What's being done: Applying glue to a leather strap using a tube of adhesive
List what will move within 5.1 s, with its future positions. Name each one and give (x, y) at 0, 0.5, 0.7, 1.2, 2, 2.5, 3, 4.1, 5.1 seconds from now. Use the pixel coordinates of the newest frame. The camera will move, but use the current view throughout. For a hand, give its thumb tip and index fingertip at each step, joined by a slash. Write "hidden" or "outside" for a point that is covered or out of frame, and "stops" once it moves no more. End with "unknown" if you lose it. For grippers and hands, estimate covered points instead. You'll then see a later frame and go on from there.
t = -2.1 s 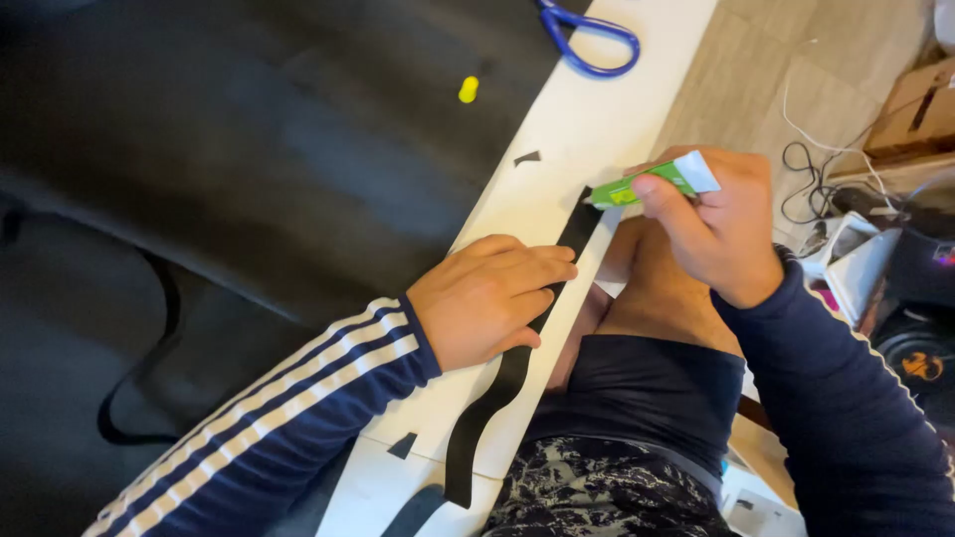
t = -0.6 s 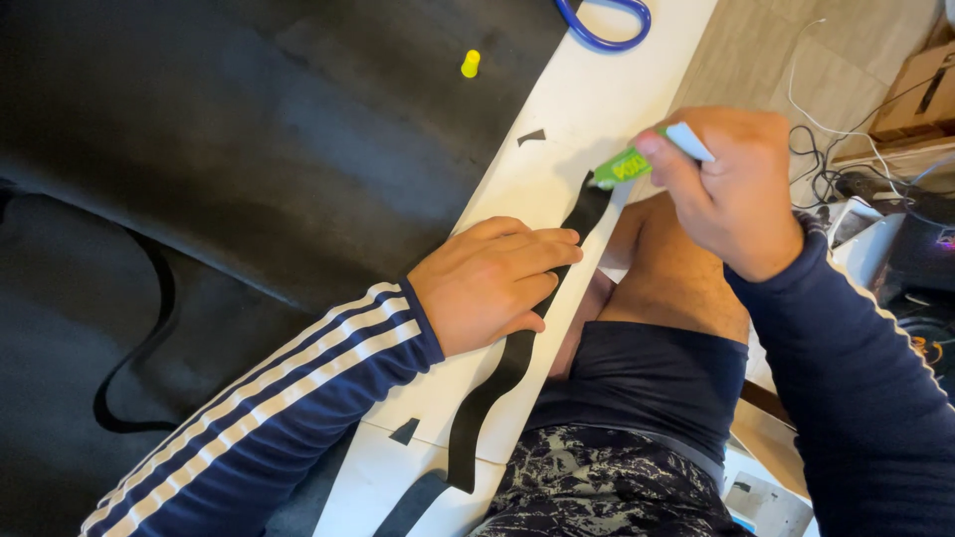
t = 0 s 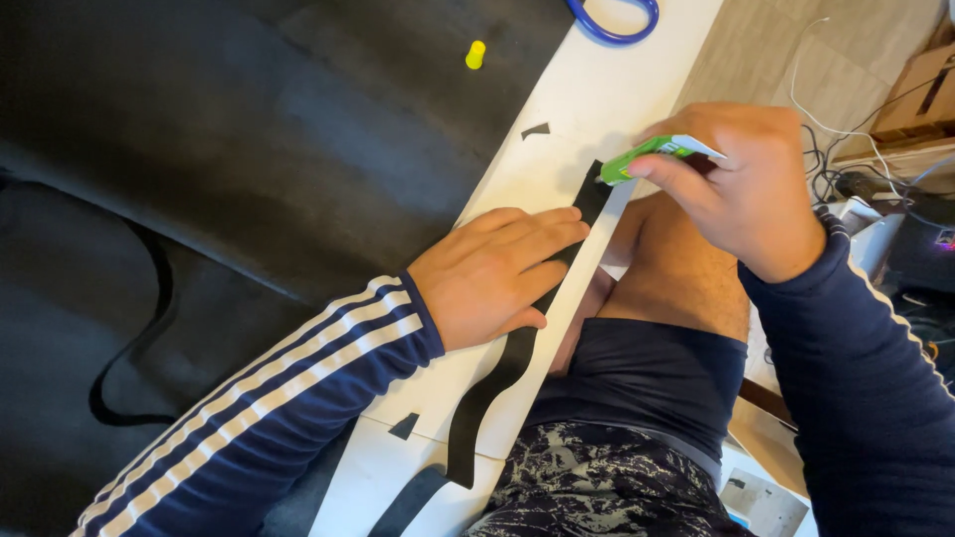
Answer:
green glue tube: (657, 152) (651, 150) (623, 163) (687, 185) (647, 188) (655, 176) (662, 177) (657, 173) (644, 177)
left hand: (537, 321)/(556, 274) (536, 325)/(582, 253) (556, 291)/(589, 238) (710, 171)/(705, 178) (640, 150)/(678, 177) (685, 164)/(682, 149) (666, 141)/(679, 147) (673, 122)/(667, 166) (692, 151)/(675, 163)
right hand: (626, 163)/(641, 153) (645, 135)/(650, 163) (620, 150)/(625, 167) (650, 181)/(636, 174) (632, 176)/(635, 170) (647, 165)/(642, 151) (660, 175)/(650, 153) (668, 148)/(651, 162) (635, 157)/(647, 177)

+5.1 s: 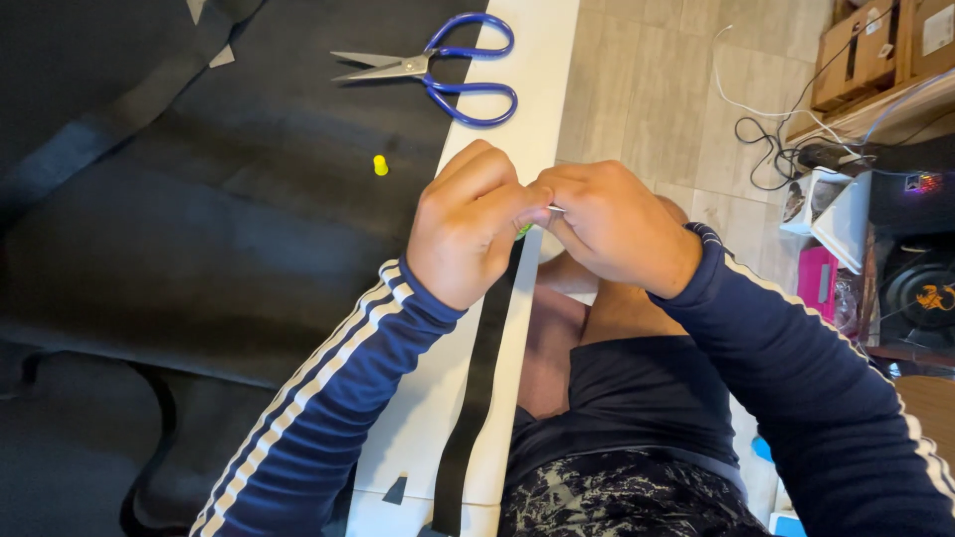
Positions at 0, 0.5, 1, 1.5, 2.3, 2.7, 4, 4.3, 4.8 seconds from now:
green glue tube: (531, 221) (533, 226) (534, 227) (535, 220) (540, 215) (532, 207) (533, 191) (542, 193) (555, 198)
left hand: (548, 194)/(544, 205) (542, 197)/(544, 214) (541, 193)/(539, 216) (557, 202)/(552, 198) (508, 326)/(496, 296) stops
right hand: (527, 206)/(543, 219) (533, 207)/(548, 224) (531, 204)/(552, 227) (535, 199)/(552, 217) (525, 211)/(549, 229) (506, 204)/(552, 225) (509, 184)/(551, 203) (522, 186)/(560, 206) (535, 193)/(569, 206)

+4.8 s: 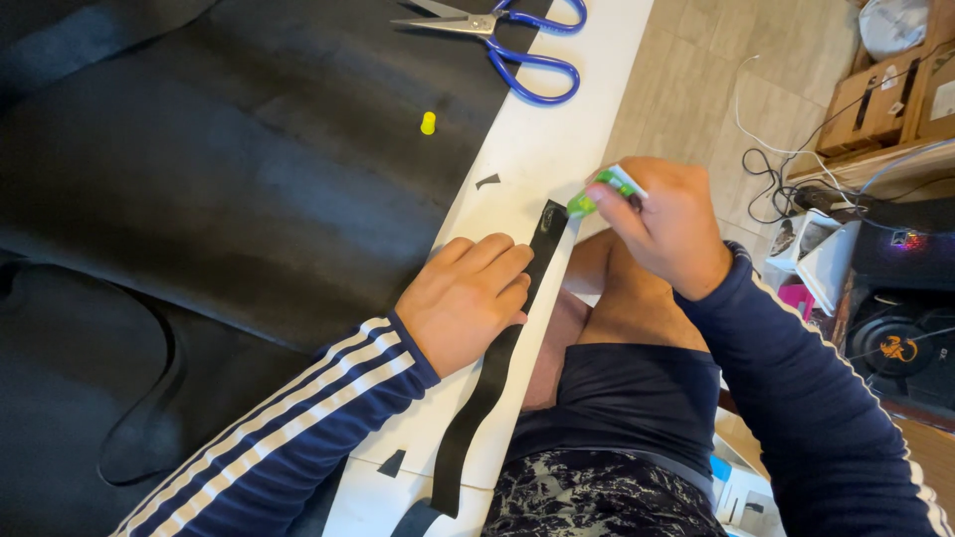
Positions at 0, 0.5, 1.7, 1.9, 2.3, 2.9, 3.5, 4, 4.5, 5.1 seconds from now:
green glue tube: (604, 191) (598, 205) (585, 181) (578, 189) (566, 209) (571, 212) (587, 202) (578, 215) (567, 213) (577, 208)
right hand: (586, 182)/(616, 202) (574, 203)/(614, 217) (567, 169)/(601, 195) (556, 182)/(590, 198) (547, 205)/(571, 214) (557, 209)/(579, 215) (567, 199)/(594, 210) (559, 218)/(578, 217) (546, 215)/(566, 207) (560, 209)/(578, 208)

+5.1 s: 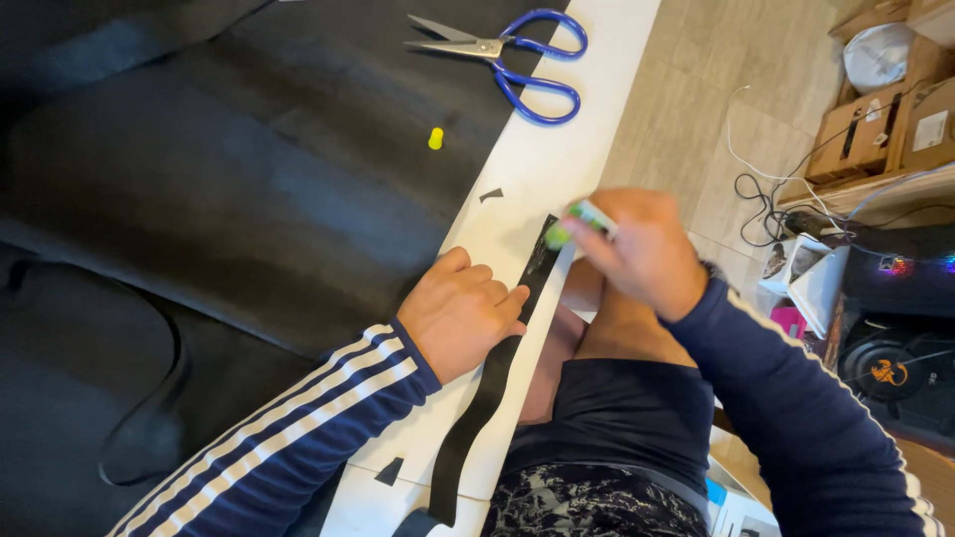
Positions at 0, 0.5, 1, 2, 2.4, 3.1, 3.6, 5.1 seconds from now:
green glue tube: (577, 224) (559, 230) (566, 242) (559, 245) (564, 240) (539, 255) (545, 254) (584, 239)
left hand: (529, 327)/(518, 296) (530, 327)/(516, 294) (518, 328)/(517, 293) (500, 372)/(491, 317) (509, 365)/(501, 317) (507, 367)/(502, 313) (509, 365)/(503, 315) (528, 372)/(518, 317)
right hand: (561, 224)/(578, 224) (549, 229)/(559, 230) (552, 250)/(561, 248) (548, 261)/(547, 240) (554, 256)/(555, 247) (535, 276)/(535, 249) (537, 276)/(536, 250) (560, 242)/(569, 240)

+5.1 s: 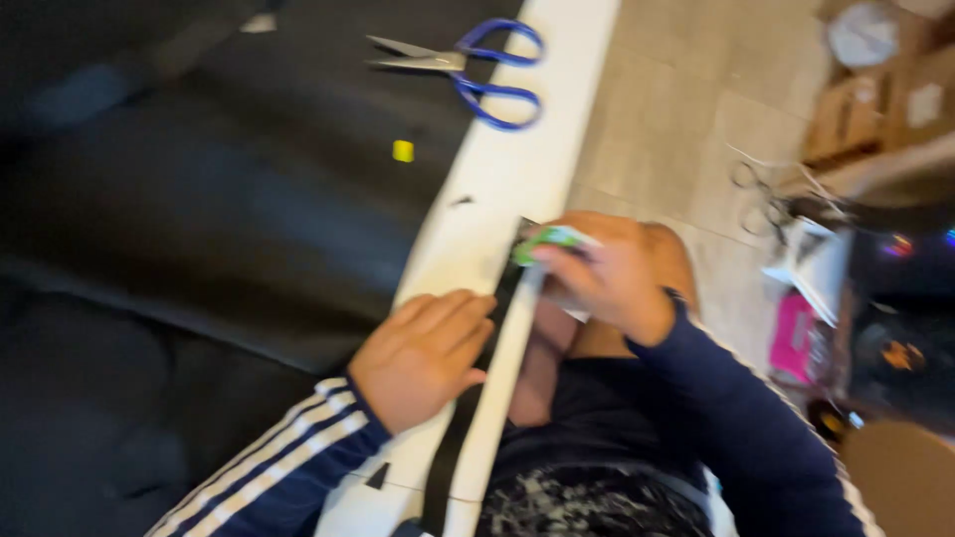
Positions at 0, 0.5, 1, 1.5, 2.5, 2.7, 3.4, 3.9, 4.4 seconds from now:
green glue tube: (549, 243) (528, 268) (543, 238) (550, 237) (531, 270) (541, 259) (546, 244) (567, 216) (569, 209)
right hand: (525, 247)/(536, 245) (501, 276)/(521, 284) (520, 245)/(553, 250) (528, 249)/(577, 267) (505, 274)/(541, 289) (511, 267)/(550, 280) (515, 253)/(559, 270) (544, 219)/(583, 242) (549, 214)/(572, 241)

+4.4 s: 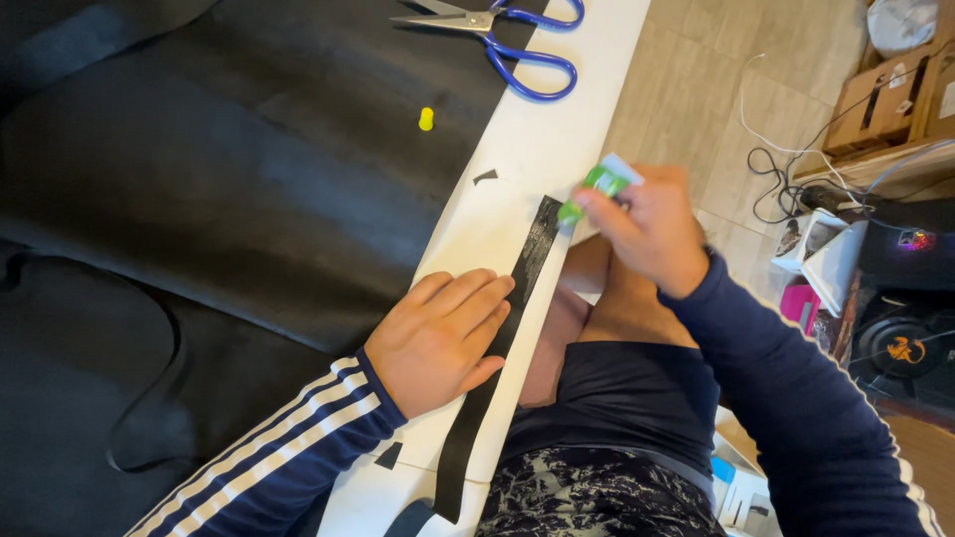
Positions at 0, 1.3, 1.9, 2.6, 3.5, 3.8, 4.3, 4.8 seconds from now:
green glue tube: (598, 189) (544, 244) (555, 232) (543, 256) (557, 253) (559, 255) (581, 225) (564, 238)
right hand: (578, 194)/(599, 223) (513, 245)/(555, 269) (516, 242)/(564, 256) (507, 262)/(552, 271) (526, 263)/(571, 275) (532, 264)/(572, 289) (559, 230)/(580, 255) (547, 263)/(539, 242)

